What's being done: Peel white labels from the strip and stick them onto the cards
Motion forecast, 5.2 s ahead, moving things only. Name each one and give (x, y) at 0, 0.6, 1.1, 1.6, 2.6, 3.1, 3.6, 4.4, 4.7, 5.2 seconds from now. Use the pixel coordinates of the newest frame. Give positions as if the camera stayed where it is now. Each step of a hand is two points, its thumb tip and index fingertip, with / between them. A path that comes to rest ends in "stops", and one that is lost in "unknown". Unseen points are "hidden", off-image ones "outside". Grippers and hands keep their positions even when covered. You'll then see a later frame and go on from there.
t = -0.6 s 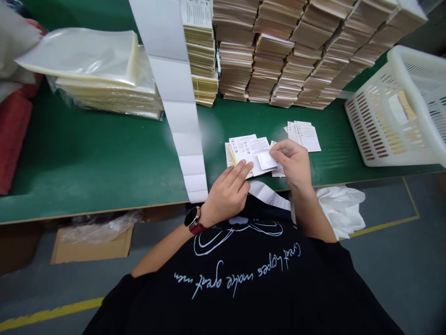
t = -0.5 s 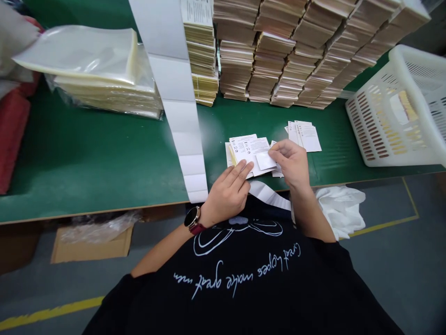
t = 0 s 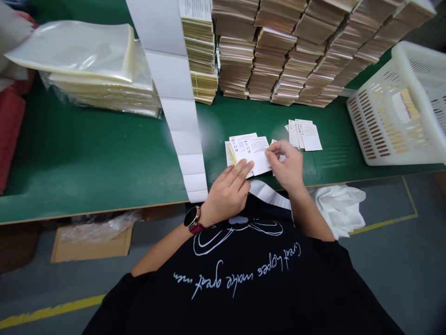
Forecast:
long white label strip: (187, 140) (187, 141) (188, 144) (187, 147) (187, 140) (187, 140) (187, 142) (186, 149) stops
white printed card: (259, 155) (276, 154) (290, 159) (290, 159) (290, 159) hidden hidden hidden hidden hidden
white printed card: (240, 145) (240, 145) (240, 145) (240, 145) (249, 153) (258, 150) (284, 155) (288, 160) stops
small white label: (262, 162) (277, 161) hidden hidden hidden hidden hidden hidden hidden hidden
small white label: hidden hidden (261, 190) (255, 195) (250, 162) (260, 158) hidden hidden hidden hidden
small white label: hidden hidden hidden hidden hidden hidden hidden hidden (250, 196) (282, 126)
left hand: (246, 187)/(248, 187) (245, 190)/(247, 191) (246, 190)/(247, 195) (245, 191)/(251, 192) (241, 186)/(245, 185) (241, 188)/(245, 189) (246, 189)/(239, 193) (245, 196)/(255, 195) (248, 191)/(247, 194) (240, 181)/(241, 183)
right hand: (269, 152)/(267, 155) (286, 151)/(293, 131) (272, 190)/(271, 178) (267, 192)/(262, 194) (255, 152)/(257, 146) (261, 148)/(265, 154) (289, 152)/(291, 149) (261, 191)/(261, 190) (263, 190)/(263, 194) (259, 187)/(279, 145)

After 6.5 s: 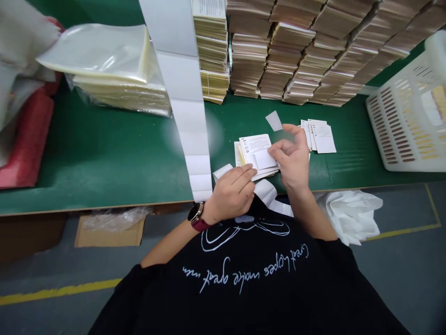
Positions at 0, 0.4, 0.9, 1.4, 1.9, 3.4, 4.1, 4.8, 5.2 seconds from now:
white printed card: (258, 150) (258, 150) (260, 153) (272, 150) (295, 157) hidden hidden hidden hidden
white printed card: hidden hidden hidden (251, 150) (251, 150) (294, 159) (301, 152) stops
small white label: (274, 121) (269, 123) (289, 108) (316, 98) (301, 136) hidden hidden hidden hidden
small white label: hidden hidden hidden hidden hidden hidden (265, 187) (259, 159) (263, 163)
right hand: (270, 147)/(281, 128) (269, 151)/(276, 131) (269, 148)/(288, 117) (283, 148)/(304, 114) (296, 156)/(304, 141) (291, 163)/(297, 151) (281, 184)/(278, 188) (268, 152)/(265, 154) (264, 153)/(272, 153)

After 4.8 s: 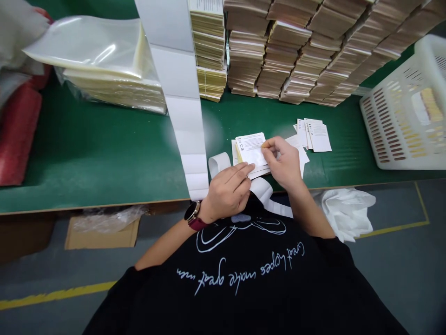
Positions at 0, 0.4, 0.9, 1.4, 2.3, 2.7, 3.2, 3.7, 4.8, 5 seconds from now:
white printed card: (253, 150) (258, 152) (268, 150) (293, 152) (293, 152) (293, 152) (293, 152) hidden hidden hidden
white printed card: hidden hidden hidden (258, 152) (258, 152) (258, 152) (261, 151) (290, 150) (300, 159) (300, 159)
small white label: (256, 157) (260, 161) (269, 158) hidden hidden hidden hidden hidden hidden hidden
small white label: hidden hidden hidden (263, 184) (290, 165) (261, 157) (262, 160) (290, 157) hidden hidden
small white label: hidden hidden hidden hidden hidden hidden hidden hidden (330, 180) (308, 131)
right hand: (265, 150)/(263, 152) (261, 151)/(269, 151) (273, 147)/(273, 146) (277, 182)/(276, 172) (300, 161)/(298, 163) (265, 150)/(267, 151) (260, 152)/(273, 152) (296, 148)/(296, 153) (323, 186)/(335, 172) (268, 194)/(305, 153)

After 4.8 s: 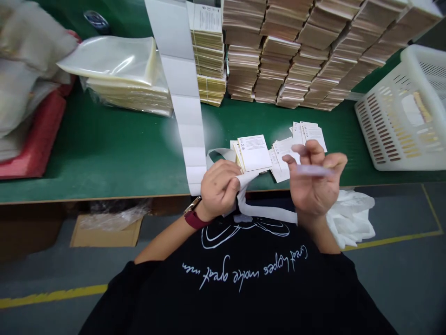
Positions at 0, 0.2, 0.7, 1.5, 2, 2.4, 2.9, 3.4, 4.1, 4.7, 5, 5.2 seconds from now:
white printed card: (255, 153) (255, 153) (255, 153) (255, 153) (255, 153) (255, 153) (255, 153) (261, 152) (286, 157) (278, 172) stops
small white label: (311, 171) (292, 128) (263, 134) (261, 131) (258, 127) (257, 131) (274, 111) (287, 109) (293, 132) (262, 159) (260, 159) (258, 161)
small white label: hidden (255, 180) (250, 183) (260, 158) (257, 157) (256, 160) (256, 161) (262, 159) hidden hidden hidden hidden
left hand: (240, 180)/(245, 183) (244, 179)/(244, 188) (243, 181)/(248, 182) (245, 185)/(250, 184) (245, 185)/(250, 184) (246, 184)/(250, 184) (246, 185)/(249, 184) (246, 185)/(249, 186) (248, 190)/(250, 191) stops
right hand: (306, 177)/(316, 164) (259, 187)/(289, 148) (257, 180)/(266, 151) (264, 149)/(268, 135) (263, 148)/(267, 133) (263, 151)/(261, 137) (258, 149)/(277, 119) (266, 147)/(285, 117) (290, 157)/(296, 140) (266, 150)/(267, 152) (265, 151)/(266, 153) (263, 152)/(264, 151)

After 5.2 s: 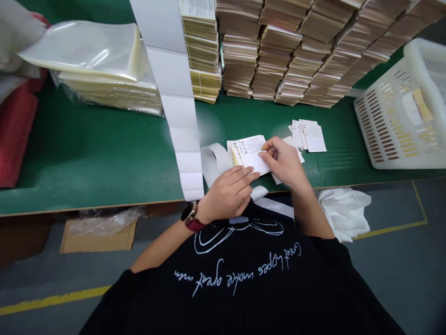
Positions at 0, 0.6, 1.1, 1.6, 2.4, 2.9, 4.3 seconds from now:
white printed card: (255, 154) (266, 151) (287, 155) (287, 155) (287, 155) (287, 155) hidden
small white label: (258, 163) (267, 159) hidden hidden hidden hidden hidden
small white label: hidden hidden (253, 186) (266, 196) (264, 144) hidden (272, 115)
small white label: hidden hidden hidden hidden (249, 192) (256, 192) (260, 161)
left hand: (247, 193)/(251, 194) (246, 192)/(250, 192) (240, 184)/(243, 185) (240, 185)/(246, 187) (244, 184)/(250, 187) (247, 182)/(251, 183) (244, 187)/(252, 186)
right hand: (262, 153)/(264, 152) (273, 150)/(276, 149) (264, 189)/(260, 181) (281, 191)/(277, 189) (258, 186)/(273, 161) (271, 188)/(289, 175) (260, 151)/(276, 120)

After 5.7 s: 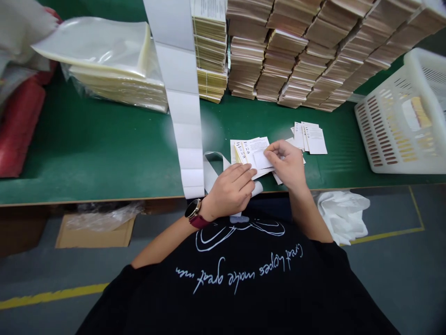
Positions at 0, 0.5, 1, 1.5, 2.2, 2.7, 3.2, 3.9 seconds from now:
white printed card: (259, 154) (261, 156) (263, 155) (287, 156) (293, 149) (293, 149) (293, 149) hidden
small white label: hidden hidden hidden hidden (256, 187) (264, 165) (258, 166) (266, 164)
right hand: (267, 152)/(268, 155) (259, 157)/(270, 146) (264, 153)/(274, 154) (294, 153)/(298, 155) (267, 181)/(265, 181) (273, 155)/(273, 157) (263, 157)/(263, 156) (273, 150)/(272, 158)

